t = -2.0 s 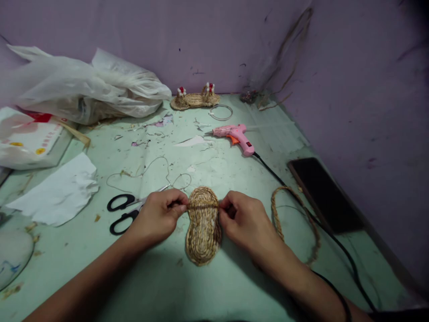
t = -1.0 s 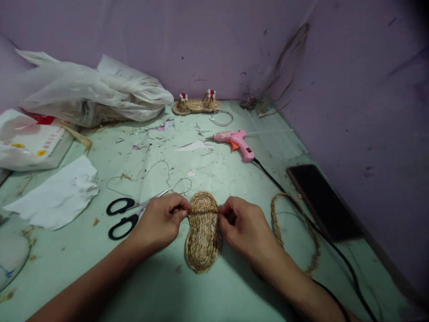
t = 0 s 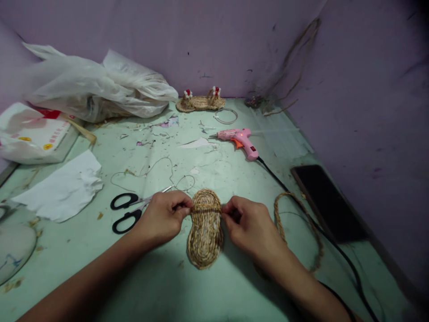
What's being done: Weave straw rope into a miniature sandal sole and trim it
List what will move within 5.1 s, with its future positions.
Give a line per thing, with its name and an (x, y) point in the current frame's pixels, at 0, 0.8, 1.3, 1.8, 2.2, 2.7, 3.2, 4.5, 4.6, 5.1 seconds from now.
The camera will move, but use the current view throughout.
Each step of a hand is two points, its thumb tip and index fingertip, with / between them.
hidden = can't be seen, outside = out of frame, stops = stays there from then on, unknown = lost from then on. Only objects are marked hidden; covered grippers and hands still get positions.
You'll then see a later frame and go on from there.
left hand: (187, 209)/(191, 213) (188, 209)/(193, 211) (186, 204)/(191, 206) (186, 200)/(193, 202) stops

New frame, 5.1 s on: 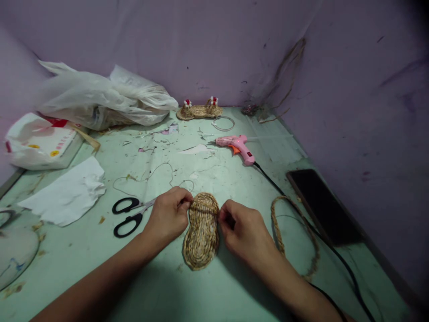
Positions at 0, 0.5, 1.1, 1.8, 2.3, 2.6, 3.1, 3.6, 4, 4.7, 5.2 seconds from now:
black-handled scissors: (135, 212) (135, 212) (135, 212) (135, 212) (135, 212) (135, 212) (135, 212) (135, 212) (141, 208) (159, 227) (191, 245)
long braided straw rope: (294, 204) (295, 205) (295, 208) (295, 212) (309, 230) (309, 226) (304, 227) (302, 222) (295, 218) (300, 220) (291, 218)
left hand: (185, 203)/(192, 206) (185, 203)/(192, 204) (185, 203)/(192, 205) (187, 205)/(191, 206) (190, 230)/(204, 227) (211, 225)/(212, 219) (206, 218)/(203, 218) (158, 211)/(163, 207) (118, 227)/(133, 214) (163, 249)/(167, 217) (185, 263)/(190, 259)
right hand: (226, 221)/(224, 226) (225, 221)/(223, 225) (226, 222)/(224, 222) (229, 219)/(229, 221) (219, 224)/(228, 223) (213, 228)/(231, 225) (204, 235)/(224, 226) (210, 229)/(232, 221) (210, 227)/(231, 219) (219, 216)/(241, 212) (208, 236)/(229, 227)

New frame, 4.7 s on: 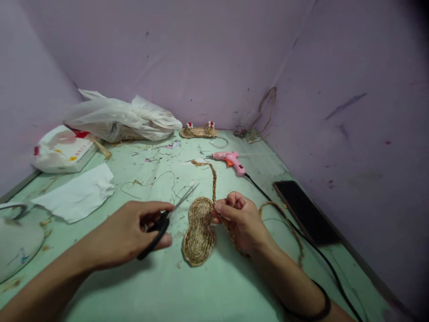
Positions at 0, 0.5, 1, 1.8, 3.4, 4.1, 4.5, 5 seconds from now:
black-handled scissors: (164, 221) (191, 238) (195, 243) (192, 252) (155, 194) (132, 187) (132, 183) (109, 200)
long braided straw rope: (277, 207) (271, 205) (268, 205) (269, 205) (272, 204) (212, 164) (186, 163) (186, 163)
short braided straw rope piece: hidden hidden hidden hidden (194, 205) (194, 205) (183, 214) (192, 218)
thin thread: (164, 174) (164, 174) (164, 174) (164, 174) (164, 174) hidden hidden (173, 193)
left hand: (169, 234)/(171, 213) (187, 250)/(191, 248) (197, 260)/(200, 261) (195, 273)/(192, 274) (156, 206)/(155, 197) (134, 197)/(134, 197) (135, 199)/(139, 200) (162, 206)/(165, 200)
right hand: (216, 206)/(234, 207) (207, 225)/(224, 218) (208, 225)/(224, 219) (208, 229)/(225, 219) (209, 211)/(224, 205) (154, 118)/(153, 112) (179, 210)/(178, 205) (172, 207)/(178, 208)

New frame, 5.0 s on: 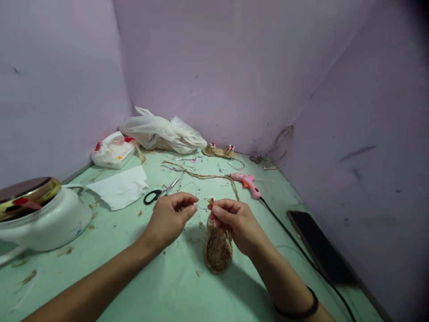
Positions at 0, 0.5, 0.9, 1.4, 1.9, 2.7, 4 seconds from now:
short braided straw rope piece: (220, 224) (230, 255) (223, 259) (225, 262) (251, 232) (240, 233) (244, 231)
thin thread: (200, 200) (198, 193) (206, 202) (197, 193) (211, 201) (209, 204) hidden
left hand: (198, 208)/(198, 204) (209, 222)/(209, 222) (205, 221)/(205, 230) (208, 231)/(204, 232) (196, 200)/(198, 205) (206, 189)/(198, 195) (208, 198)/(201, 201)
right hand: (211, 209)/(213, 212) (209, 224)/(212, 233) (205, 226)/(203, 228) (203, 234)/(207, 239) (256, 195)/(257, 197) (235, 203)/(236, 208) (249, 198)/(249, 197)

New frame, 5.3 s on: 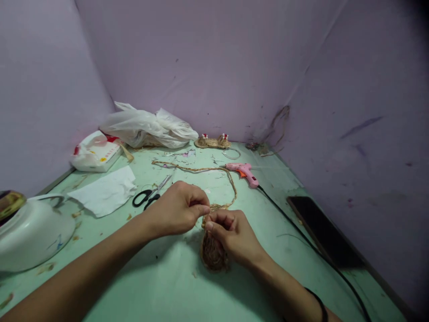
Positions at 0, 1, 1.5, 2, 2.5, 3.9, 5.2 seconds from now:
short braided straw rope piece: (214, 241) (214, 232) (213, 232) (213, 238) (217, 232) (224, 228) (215, 237)
left hand: (207, 209)/(205, 217) (209, 213)/(206, 224) (209, 208)/(205, 219) (208, 219)/(206, 228) (216, 209)/(220, 212) (214, 193)/(215, 203) (217, 207)/(214, 209)
right hand: (203, 223)/(208, 233) (217, 211)/(218, 218) (216, 216)/(217, 224) (215, 225)/(217, 233) (219, 206)/(222, 214) (224, 202)/(224, 211) (214, 206)/(215, 216)

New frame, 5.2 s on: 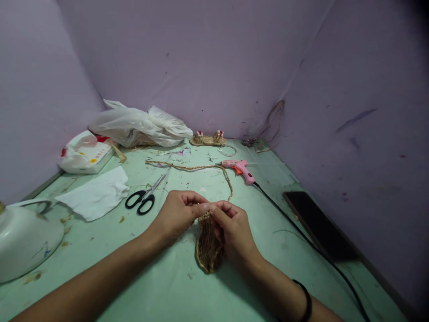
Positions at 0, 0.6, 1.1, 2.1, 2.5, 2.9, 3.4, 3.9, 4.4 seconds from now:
short braided straw rope piece: (210, 237) (207, 243) (212, 252) (219, 267) (221, 267) (218, 273) (217, 272) (225, 274) (224, 275)
thin thread: hidden hidden hidden (177, 202) (176, 201) (177, 201) (184, 192) (190, 185) (191, 185)
left hand: (212, 207)/(209, 209) (204, 204)/(198, 205) (203, 208)/(198, 209) (214, 229)/(217, 233) (200, 239)/(196, 248) (206, 242)/(199, 251) (228, 226)/(225, 231) (211, 230)/(221, 237) (216, 230)/(217, 236)
right hand: (208, 205)/(209, 215) (223, 190)/(218, 198) (207, 217)/(204, 213) (223, 238)/(221, 246) (223, 240)/(222, 251) (216, 237)/(220, 238) (219, 234)/(225, 244) (216, 234)/(226, 231) (218, 235)/(227, 232)

